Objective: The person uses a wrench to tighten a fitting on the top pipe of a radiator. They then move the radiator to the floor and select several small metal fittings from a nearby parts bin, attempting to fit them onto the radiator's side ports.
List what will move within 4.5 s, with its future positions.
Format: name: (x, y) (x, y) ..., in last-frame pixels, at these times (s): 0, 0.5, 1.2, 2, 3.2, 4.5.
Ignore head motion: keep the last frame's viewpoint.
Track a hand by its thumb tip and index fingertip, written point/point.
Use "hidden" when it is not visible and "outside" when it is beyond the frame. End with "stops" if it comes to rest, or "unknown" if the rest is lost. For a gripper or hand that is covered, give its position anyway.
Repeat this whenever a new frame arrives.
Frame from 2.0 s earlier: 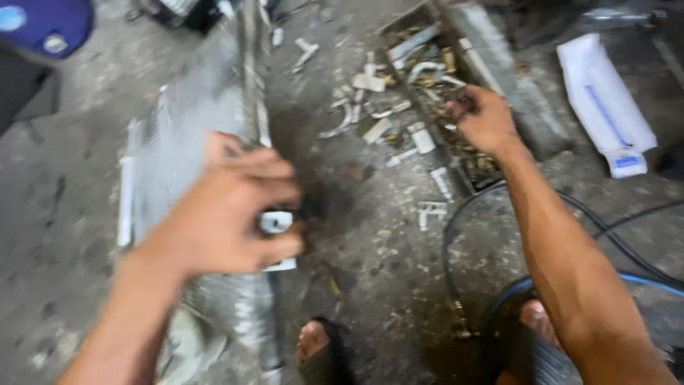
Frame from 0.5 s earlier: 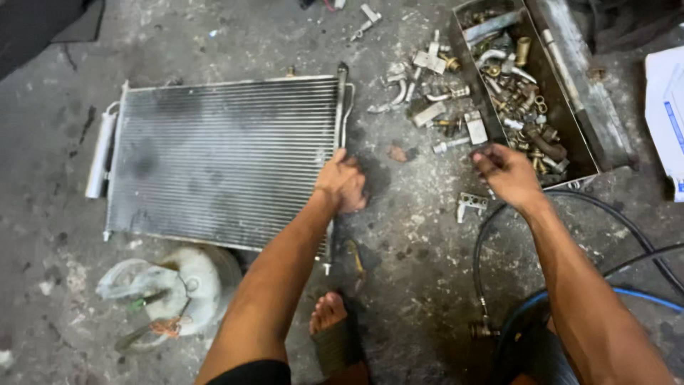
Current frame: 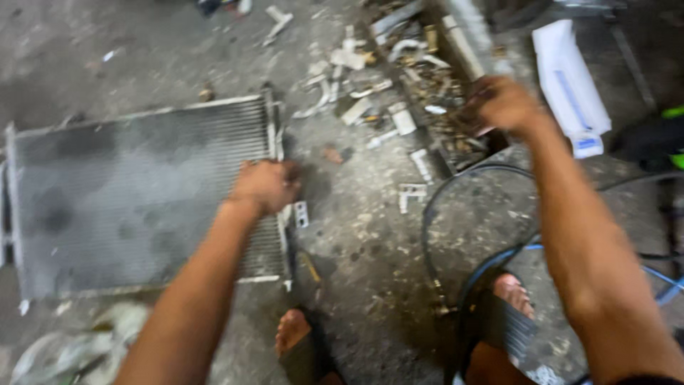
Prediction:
left hand: (296, 185)/(294, 174) (247, 144)/(239, 135) (259, 161)/(250, 151) (324, 129)/(323, 123) (316, 123)/(314, 116) (302, 132)/(300, 121)
right hand: (470, 105)/(467, 100) (453, 145)/(445, 127) (458, 84)/(461, 72) (440, 122)/(445, 116) (512, 105)/(508, 102) (477, 114)/(481, 107)

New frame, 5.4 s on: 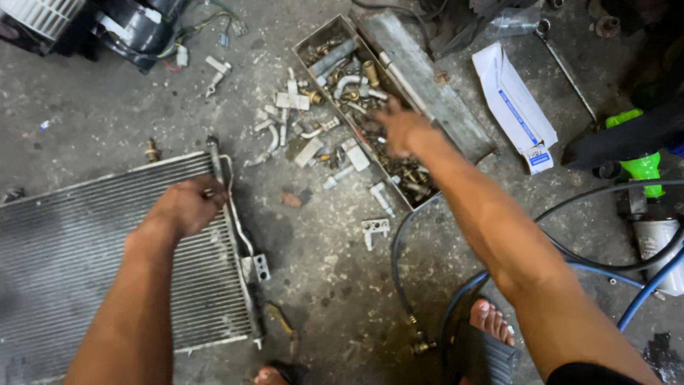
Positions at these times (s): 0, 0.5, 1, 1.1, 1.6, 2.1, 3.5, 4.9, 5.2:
small brass fitting: hidden hidden hidden hidden hidden hidden (339, 130) (289, 253) (288, 256)
left hand: (219, 198)/(217, 188) (229, 206)/(223, 196) (276, 186)/(275, 176) (276, 189)/(276, 179) (250, 214)/(248, 208) (253, 216)/(250, 211) (286, 214)/(301, 197) (273, 256)/(283, 235) (273, 252)/(279, 240)
right hand: (398, 150)/(369, 114) (419, 203)/(402, 188) (356, 120)/(345, 111) (349, 114)/(336, 106) (347, 100)/(337, 98) (355, 105)/(356, 104) (342, 148)/(337, 127) (302, 270)/(297, 256) (301, 271)/(298, 256)

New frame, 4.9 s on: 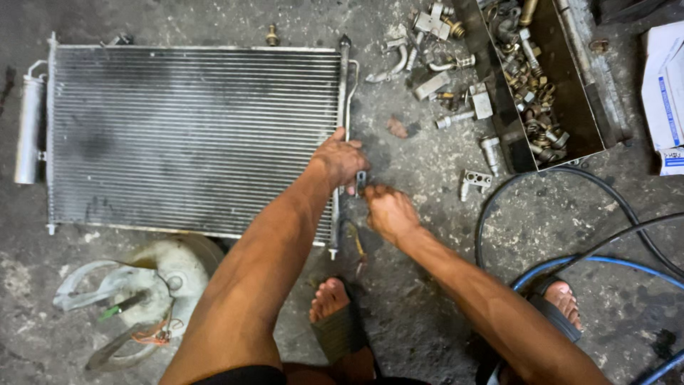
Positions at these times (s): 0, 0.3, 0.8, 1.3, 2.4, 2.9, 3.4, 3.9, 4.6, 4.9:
small brass fitting: (366, 191) (364, 194) (355, 199) (532, 132) hidden hidden hidden hidden hidden hidden
left hand: (350, 189)/(363, 172) (351, 186)/(357, 176) (348, 192)/(360, 179) (338, 200)/(351, 178) (370, 191)/(364, 183) (383, 169)/(384, 145) (394, 158)/(390, 152) (387, 159)/(393, 143) stops
right hand: (373, 212)/(372, 197) (374, 212)/(373, 198) (358, 213)/(360, 208) (528, 122)/(538, 129) (483, 83)/(475, 66) (520, 147)/(500, 118) (537, 132)/(537, 131) (604, 66)/(597, 53) (597, 93)/(582, 85) (584, 105)/(569, 97)

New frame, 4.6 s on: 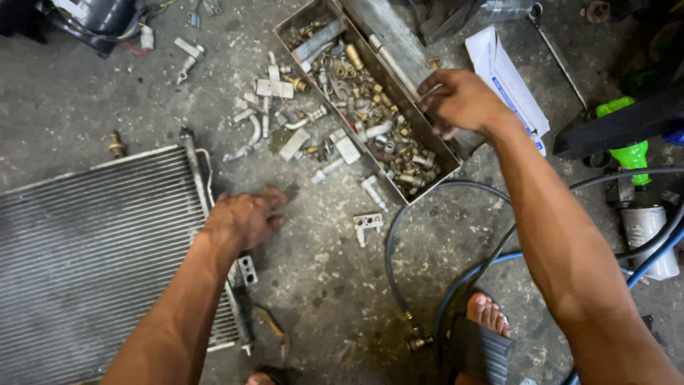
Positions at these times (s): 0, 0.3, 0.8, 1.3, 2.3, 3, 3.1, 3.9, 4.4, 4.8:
small steel fitting: hidden hidden hidden hidden (270, 243) (263, 239) (262, 240) (244, 252) (238, 257) (237, 255)
left hand: (281, 222)/(280, 201) (279, 220)/(280, 198) (279, 210)/(281, 194) (242, 212)/(235, 206) (242, 242)/(241, 232) (257, 246)/(261, 235) (263, 246)/(261, 234) (249, 258)/(256, 251) (238, 267)/(247, 258) (243, 265)/(247, 256)
right hand: (434, 103)/(422, 97) (425, 119)/(414, 112) (408, 132)/(409, 134) (406, 124)/(408, 127) (261, 249)/(264, 236) (272, 246)/(272, 240) (277, 250)/(275, 242) (442, 107)/(436, 94) (401, 157)/(409, 139) (402, 117)/(398, 106)

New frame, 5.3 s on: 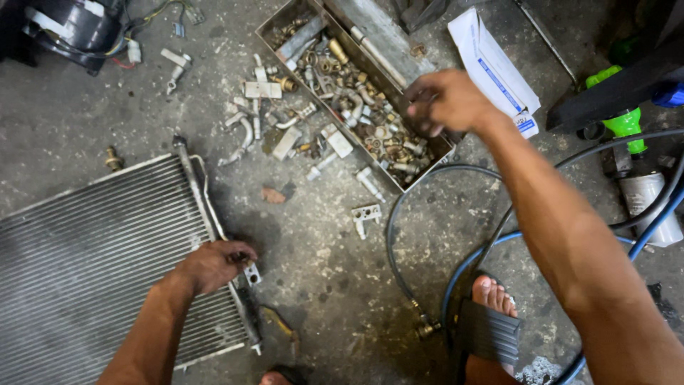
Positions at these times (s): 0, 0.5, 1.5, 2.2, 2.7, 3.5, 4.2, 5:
small steel fitting: (239, 258) (237, 258) (242, 257) (230, 268) (225, 275) (225, 275) (235, 268) (241, 265)
left hand: (244, 265)/(251, 256) (244, 266)/(251, 261) (243, 264)/(255, 259) (235, 276)/(246, 271) (230, 284)/(239, 280) (229, 286)/(238, 281) (238, 274)/(249, 272) (246, 270)/(253, 269)
right hand: (414, 111)/(408, 100) (388, 131)/(380, 114) (411, 139)/(400, 122) (389, 94)/(396, 82) (383, 130)/(368, 120) (376, 111)/(370, 102) (369, 146)/(353, 122) (358, 120)/(335, 112)

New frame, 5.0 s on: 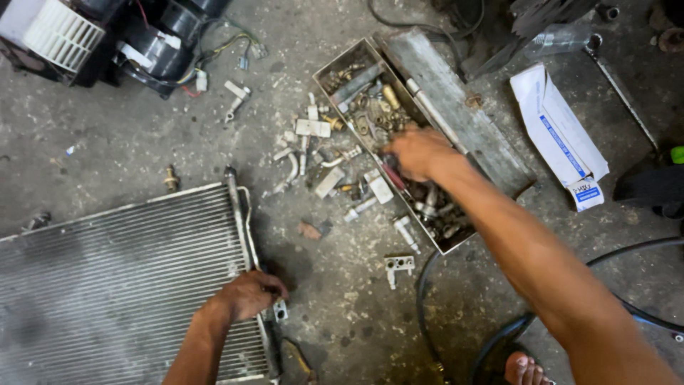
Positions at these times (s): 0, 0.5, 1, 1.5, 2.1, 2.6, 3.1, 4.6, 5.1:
small steel fitting: (273, 291) (276, 291) (277, 290) (282, 286) (287, 278) (293, 272) (294, 271) (295, 261) (285, 258)
round brass threaded fitting: hidden hidden hidden (384, 126) (376, 171) (421, 174) (374, 221) (302, 284) (296, 277)
small flat metal flange plate: hidden hidden hidden hidden (365, 193) (406, 195) (371, 244) stops
left hand: (277, 297)/(284, 296) (277, 298)/(287, 298) (276, 299)/(292, 297) (284, 294)/(295, 292) (285, 287)/(299, 281) (292, 281)/(305, 274) (289, 282)/(303, 272) (298, 269)/(309, 257) (292, 264)/(300, 254)
right hand: (405, 163)/(382, 151) (390, 113)/(371, 90) (396, 108)/(376, 99) (392, 139)/(389, 117) (389, 176)/(386, 156) (425, 173)/(416, 165) (376, 227)/(371, 218) (309, 291)/(304, 283) (299, 288)/(305, 272)

